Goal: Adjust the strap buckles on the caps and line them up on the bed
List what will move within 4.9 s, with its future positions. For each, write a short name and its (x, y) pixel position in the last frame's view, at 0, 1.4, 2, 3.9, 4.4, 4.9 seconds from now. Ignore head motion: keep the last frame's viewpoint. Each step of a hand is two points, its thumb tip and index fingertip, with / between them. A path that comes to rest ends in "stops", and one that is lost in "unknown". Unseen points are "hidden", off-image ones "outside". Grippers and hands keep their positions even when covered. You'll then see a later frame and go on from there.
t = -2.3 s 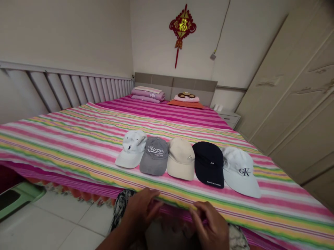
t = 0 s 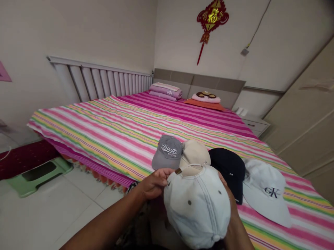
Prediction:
white cap with small dark pony logo: (197, 205) (192, 233) (163, 211) hidden (152, 147) (152, 147)
gray "Always" cap: (168, 152) (168, 152) (168, 152) (201, 158) (185, 172) (188, 206)
left hand: (167, 186)/(177, 175) (188, 189)/(186, 189) (163, 162)/(164, 164) unknown
right hand: (212, 176)/(210, 172) (199, 185)/(203, 194) (186, 196)/(179, 190) (212, 182)/(213, 185) (197, 206)/(193, 204) (217, 185)/(198, 175)

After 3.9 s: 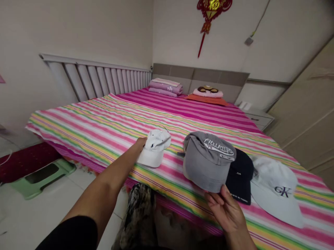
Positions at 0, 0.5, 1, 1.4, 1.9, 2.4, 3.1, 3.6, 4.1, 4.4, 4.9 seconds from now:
gray "Always" cap: (209, 160) (192, 176) (198, 216) (196, 229) (193, 229) (192, 228) (194, 232) (192, 229) stops
right hand: (222, 186)/(222, 188) (207, 212)/(201, 208) (229, 191)/(206, 178) (206, 192)/(203, 188) (209, 198)/(200, 190) (209, 198)/(202, 195) (210, 201)/(209, 208) (207, 202)/(199, 194) (207, 194)/(203, 196) (206, 200)/(202, 202) (207, 203)/(200, 192)

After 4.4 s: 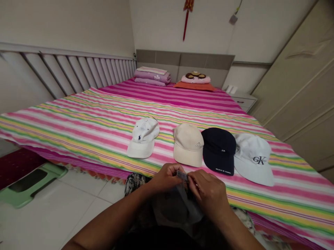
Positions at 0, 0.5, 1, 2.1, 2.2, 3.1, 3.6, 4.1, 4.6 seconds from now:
gray "Always" cap: (177, 203) (179, 204) (179, 205) (153, 172) (148, 156) (141, 138) stops
beige cap: (188, 144) (188, 144) (188, 144) (188, 144) (188, 144) (188, 144) (185, 170) (193, 210) (199, 224)
left hand: (186, 181)/(183, 179) (186, 176)/(182, 176) (186, 179)/(181, 179) (132, 139)/(131, 143) (130, 120)/(128, 125) (156, 162)/(158, 158) (165, 142)/(168, 143) (189, 172)/(188, 172) (193, 177)/(190, 176)
right hand: (191, 177)/(188, 179) (192, 179)/(186, 171) (192, 171)/(189, 171) (184, 136)/(184, 142) (179, 118)/(178, 124) (196, 161)/(197, 161) (196, 199)/(190, 189) (199, 177)/(197, 183) (202, 178)/(202, 187)

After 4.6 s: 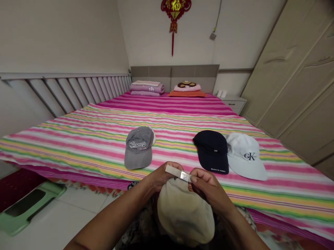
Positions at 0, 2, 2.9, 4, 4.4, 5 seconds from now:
beige cap: (185, 210) (138, 141) stops
dark navy cap: (212, 150) (212, 150) (203, 146) (178, 205) (186, 208) (183, 199)
left hand: (184, 176)/(183, 175) (140, 162)/(132, 147) (159, 162)/(163, 159) (186, 170)/(182, 169) (189, 180)/(188, 178) (172, 157)/(172, 162)
right hand: (191, 175)/(193, 184) (169, 162)/(170, 166) (209, 169)/(212, 169) (195, 176)/(194, 185) (195, 180)/(196, 188) (212, 169)/(205, 168)

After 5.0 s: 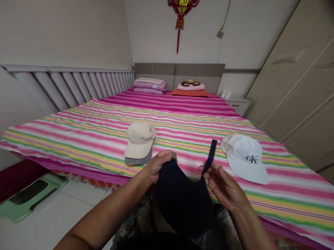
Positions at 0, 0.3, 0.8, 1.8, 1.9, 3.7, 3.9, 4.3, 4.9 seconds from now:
dark navy cap: (182, 198) (162, 192) (137, 143) (141, 137) stops
white CK cap: (246, 158) (246, 158) (246, 158) (246, 158) (246, 158) (199, 196) (192, 207) (192, 212) (186, 201)
left hand: (173, 156)/(172, 161) (151, 148)/(152, 148) (122, 122)/(127, 115) (135, 140)/(135, 141) (135, 140)/(135, 141) (179, 164)/(185, 160) (191, 173)/(198, 178) (189, 175)/(189, 179) (174, 158)/(173, 164)
right hand: (213, 170)/(206, 169) (190, 173)/(189, 168) (158, 121)/(157, 122) (147, 150)/(149, 150) (147, 150)/(148, 150) unknown

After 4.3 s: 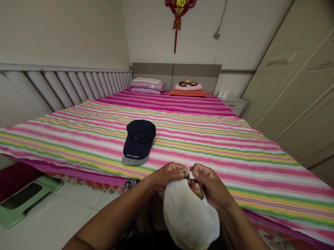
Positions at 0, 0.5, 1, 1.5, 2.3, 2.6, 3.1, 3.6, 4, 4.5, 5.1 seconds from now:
white CK cap: (190, 212) (184, 201) (169, 192) (140, 158) (136, 138) (137, 139) (137, 140) (139, 140) (139, 140) (143, 142) (143, 142)
left hand: (187, 174)/(187, 178) (172, 158)/(170, 164) (145, 169)/(153, 161) (125, 139)/(130, 137) (136, 136)/(131, 126) (129, 137)/(130, 137) (131, 137)/(134, 138) (132, 137)/(134, 137) (133, 138)/(136, 138) (136, 139)/(137, 140) (149, 189)/(147, 200)
right hand: (193, 170)/(195, 179) (210, 163)/(204, 166) (186, 157)/(187, 159) (161, 130)/(165, 133) (138, 139)/(145, 128) unknown

